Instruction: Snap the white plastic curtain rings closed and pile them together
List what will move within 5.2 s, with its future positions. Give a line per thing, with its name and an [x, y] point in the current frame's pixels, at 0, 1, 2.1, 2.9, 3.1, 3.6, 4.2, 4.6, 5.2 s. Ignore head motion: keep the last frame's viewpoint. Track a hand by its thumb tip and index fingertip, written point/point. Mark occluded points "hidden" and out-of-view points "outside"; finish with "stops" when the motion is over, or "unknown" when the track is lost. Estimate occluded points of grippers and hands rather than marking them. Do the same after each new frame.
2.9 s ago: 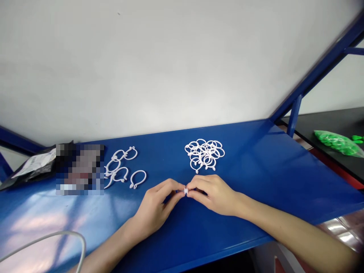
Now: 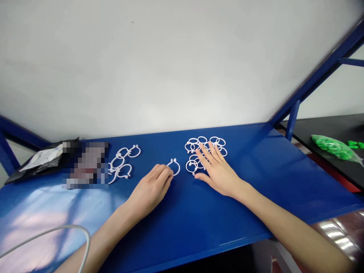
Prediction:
white plastic curtain ring: [173, 168] [187, 184] [205, 152] hidden hidden hidden hidden hidden hidden
white plastic curtain ring: [117, 162] [117, 162] hidden [139, 160] [166, 167] [185, 182] [189, 187] [190, 195] [225, 156]
white plastic curtain ring: [134, 152] [134, 152] [134, 152] [134, 152] [134, 152] [134, 152] [134, 152] [134, 152] [141, 154]
white plastic curtain ring: [122, 153] [122, 153] [122, 153] [122, 153] [122, 153] [122, 153] [122, 153] [122, 153] [133, 154]
left hand: [171, 177]/[174, 179] [182, 186]/[184, 185] [141, 156]/[137, 153] [144, 152]/[144, 155] [160, 160]/[162, 163] [182, 183]/[184, 186] [185, 187]/[187, 189] [187, 197]/[189, 200] [152, 159]/[148, 151]
right hand: [193, 175]/[194, 152] [189, 184]/[186, 185] [203, 155]/[198, 154] [197, 167]/[192, 163] [192, 175]/[187, 169] [187, 186]/[188, 185] [188, 189]/[187, 191] [191, 194]/[191, 200] [217, 157]/[221, 160]

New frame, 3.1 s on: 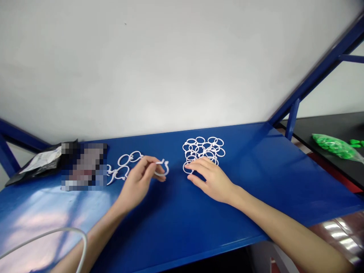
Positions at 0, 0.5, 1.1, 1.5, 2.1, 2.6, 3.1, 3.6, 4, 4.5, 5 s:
white plastic curtain ring: [162, 168] [181, 183] [185, 188] [186, 196] [222, 156] [224, 158] stops
white plastic curtain ring: [135, 157] [135, 157] [135, 157] [135, 157] [141, 157] [144, 157] [155, 162] [180, 190] [181, 182] [180, 187] [181, 192]
white plastic curtain ring: [123, 160] [123, 160] [123, 160] [123, 160] [131, 157] [134, 155] [144, 158] stops
left hand: [156, 161]/[158, 164] [178, 184]/[181, 186] [181, 188]/[183, 190] [184, 198]/[185, 201] [149, 160]/[146, 152] [144, 162]/[147, 157] [156, 167]/[160, 165] [180, 192]/[180, 188] [180, 186]/[180, 186] [181, 189]/[183, 190] [179, 199]/[184, 204]
right hand: [188, 176]/[184, 170] [184, 187]/[185, 186] [184, 190]/[184, 192] [187, 195]/[188, 201] [215, 157]/[218, 160] [221, 158]/[221, 162] [199, 168]/[196, 166] [184, 189]/[181, 191] [183, 189]/[182, 187] [183, 190]/[182, 191] [187, 195]/[187, 202]

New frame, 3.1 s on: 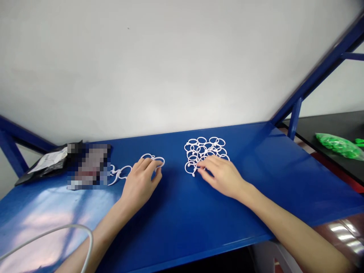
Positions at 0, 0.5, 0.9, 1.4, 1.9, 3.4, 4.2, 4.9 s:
white plastic curtain ring: [158, 162] [183, 188] [183, 181] [183, 186] [184, 191] hidden hidden hidden
white plastic curtain ring: [147, 158] [147, 158] [147, 158] [147, 158] [147, 158] [170, 170] [187, 194] [186, 199]
left hand: [159, 167]/[162, 165] [183, 192]/[183, 187] [183, 186]/[182, 186] [184, 189]/[186, 190] [182, 198]/[187, 203] [166, 171]/[165, 175] [185, 189]/[183, 196] [176, 198]/[184, 207]
right hand: [201, 168]/[198, 166] [186, 189]/[184, 191] [186, 188]/[185, 187] [186, 190]/[184, 191] [189, 194]/[190, 202] [199, 161]/[193, 158] [187, 191]/[188, 197] [188, 199]/[190, 204]

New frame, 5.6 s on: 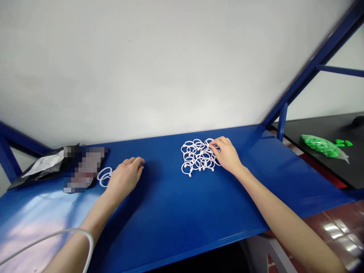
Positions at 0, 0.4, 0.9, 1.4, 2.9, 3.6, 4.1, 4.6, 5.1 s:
white plastic curtain ring: [140, 170] [148, 169] [159, 171] [180, 182] [181, 185] [182, 192] [186, 176] [213, 150] hidden
white plastic curtain ring: [106, 180] [106, 180] [106, 180] [106, 180] [106, 180] [106, 180] [106, 180] [129, 174] [149, 170]
white plastic curtain ring: [104, 174] hidden hidden hidden hidden hidden hidden [112, 172] [124, 170]
left hand: [142, 166]/[145, 164] [154, 170]/[156, 166] [159, 174]/[163, 171] [174, 183]/[175, 182] [179, 186]/[180, 186] [178, 195]/[181, 200] [168, 177]/[168, 173] [140, 165]/[141, 162] [154, 171]/[152, 168]
right hand: [211, 145]/[210, 146] [209, 147]/[206, 146] [198, 160]/[195, 157] [185, 185]/[182, 188] [183, 184]/[181, 187] [185, 193]/[184, 199] [188, 179]/[188, 181] [211, 150]/[212, 150] [204, 152]/[206, 144]

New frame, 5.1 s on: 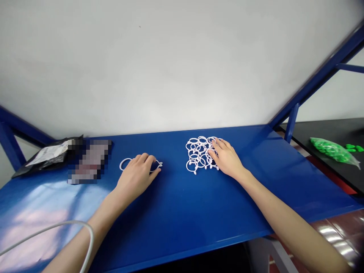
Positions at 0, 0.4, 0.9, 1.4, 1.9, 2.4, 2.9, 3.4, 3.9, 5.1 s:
white plastic curtain ring: [154, 165] [164, 164] [188, 179] [189, 189] [205, 154] hidden hidden hidden hidden hidden
white plastic curtain ring: [126, 165] [126, 165] [126, 165] [126, 165] [139, 163] [153, 162] [186, 185] [188, 191] [203, 150] hidden
left hand: [158, 167]/[156, 164] [164, 169]/[164, 172] [183, 183]/[185, 185] [186, 193]/[184, 202] [153, 161]/[149, 156] [155, 165]/[157, 163] [184, 185]/[184, 186] [186, 192]/[185, 197] [168, 169]/[168, 162] [167, 169]/[167, 161]
right hand: [209, 150]/[211, 142] [208, 152]/[207, 142] [189, 183]/[187, 185] [190, 190]/[191, 196] [202, 159]/[198, 160] [204, 158]/[200, 156] [188, 187]/[187, 187] [190, 191]/[188, 196] [201, 159]/[199, 158] [194, 175]/[189, 171]

